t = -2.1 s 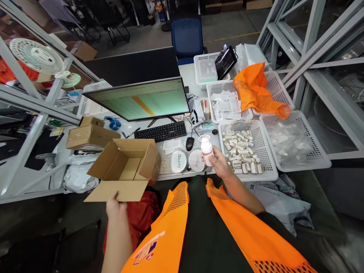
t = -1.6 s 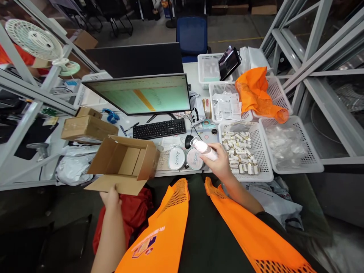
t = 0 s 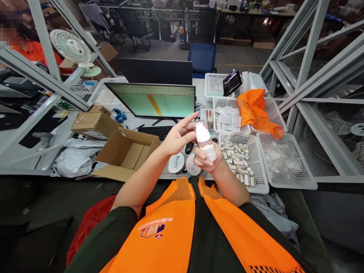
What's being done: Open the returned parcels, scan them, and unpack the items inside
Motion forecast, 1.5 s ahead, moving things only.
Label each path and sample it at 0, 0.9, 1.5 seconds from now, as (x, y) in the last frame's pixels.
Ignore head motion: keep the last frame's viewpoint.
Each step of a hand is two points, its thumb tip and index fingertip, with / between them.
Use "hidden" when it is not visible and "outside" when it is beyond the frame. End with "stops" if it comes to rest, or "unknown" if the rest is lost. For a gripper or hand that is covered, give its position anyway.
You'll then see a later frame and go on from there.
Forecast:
left hand: (195, 135)/(200, 113) (200, 129)/(203, 114) (197, 140)/(202, 125)
right hand: (199, 138)/(193, 144) (209, 143)/(201, 146) (206, 150)/(201, 151)

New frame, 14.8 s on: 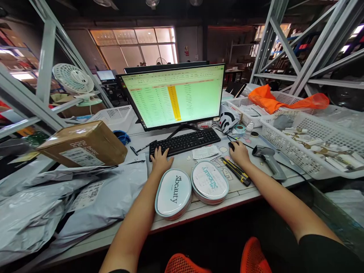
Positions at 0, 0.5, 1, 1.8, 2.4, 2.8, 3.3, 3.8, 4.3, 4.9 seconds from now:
oval beauty case with dark lettering: (173, 193) (173, 193) (173, 193) (173, 193) (166, 190) (165, 194) (164, 197) stops
gray barcode scanner: (268, 159) (268, 159) (268, 159) (268, 159) (268, 159) (268, 159) (269, 158) (268, 157) (254, 162) (272, 160)
white paper shipping label: (205, 152) (205, 152) (205, 152) (205, 152) (205, 152) (205, 152) (213, 151) (213, 151) (218, 137) (209, 151)
left hand: (172, 156)/(167, 149) (172, 156)/(167, 149) (172, 156)/(167, 149) (171, 149)/(171, 144) (166, 201)/(162, 189) (170, 213)/(171, 195) (212, 152)/(211, 147) (212, 155)/(209, 145) (217, 141)/(217, 133) (215, 149)/(209, 138)
right hand: (231, 148)/(231, 142) (231, 148)/(231, 143) (230, 149)/(229, 143) (230, 148)/(231, 141) (231, 147)/(234, 139) (228, 149)/(225, 147) (277, 166)/(275, 163) (270, 165)/(274, 165) (251, 170)/(251, 171) (269, 160)/(272, 162)

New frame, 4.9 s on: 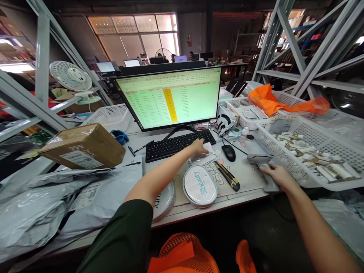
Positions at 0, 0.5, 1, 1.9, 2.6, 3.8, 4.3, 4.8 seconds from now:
white paper shipping label: (204, 153) (197, 157) stops
left hand: (209, 153)/(204, 141) (158, 155)/(155, 150) (160, 159)/(157, 152) stops
right hand: (260, 167)/(263, 168) (219, 153)/(219, 152) (197, 148)/(197, 145) (196, 150)/(199, 145) (197, 147)/(200, 144) (191, 150)/(195, 145) (194, 149)/(197, 140) (201, 154)/(202, 146)

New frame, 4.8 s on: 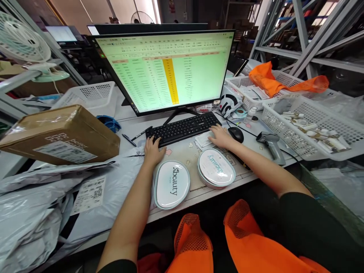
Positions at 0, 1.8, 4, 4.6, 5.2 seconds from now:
oval beauty case with dark lettering: (172, 184) (173, 184) outside outside outside
white paper shipping label: (204, 140) (271, 78) hidden hidden hidden
left hand: (165, 147)/(160, 138) (171, 197)/(167, 189) outside/(210, 259) (190, 272)/(180, 258) outside/(174, 258)
right hand: (209, 138)/(209, 129) (268, 84)/(264, 87) outside outside outside

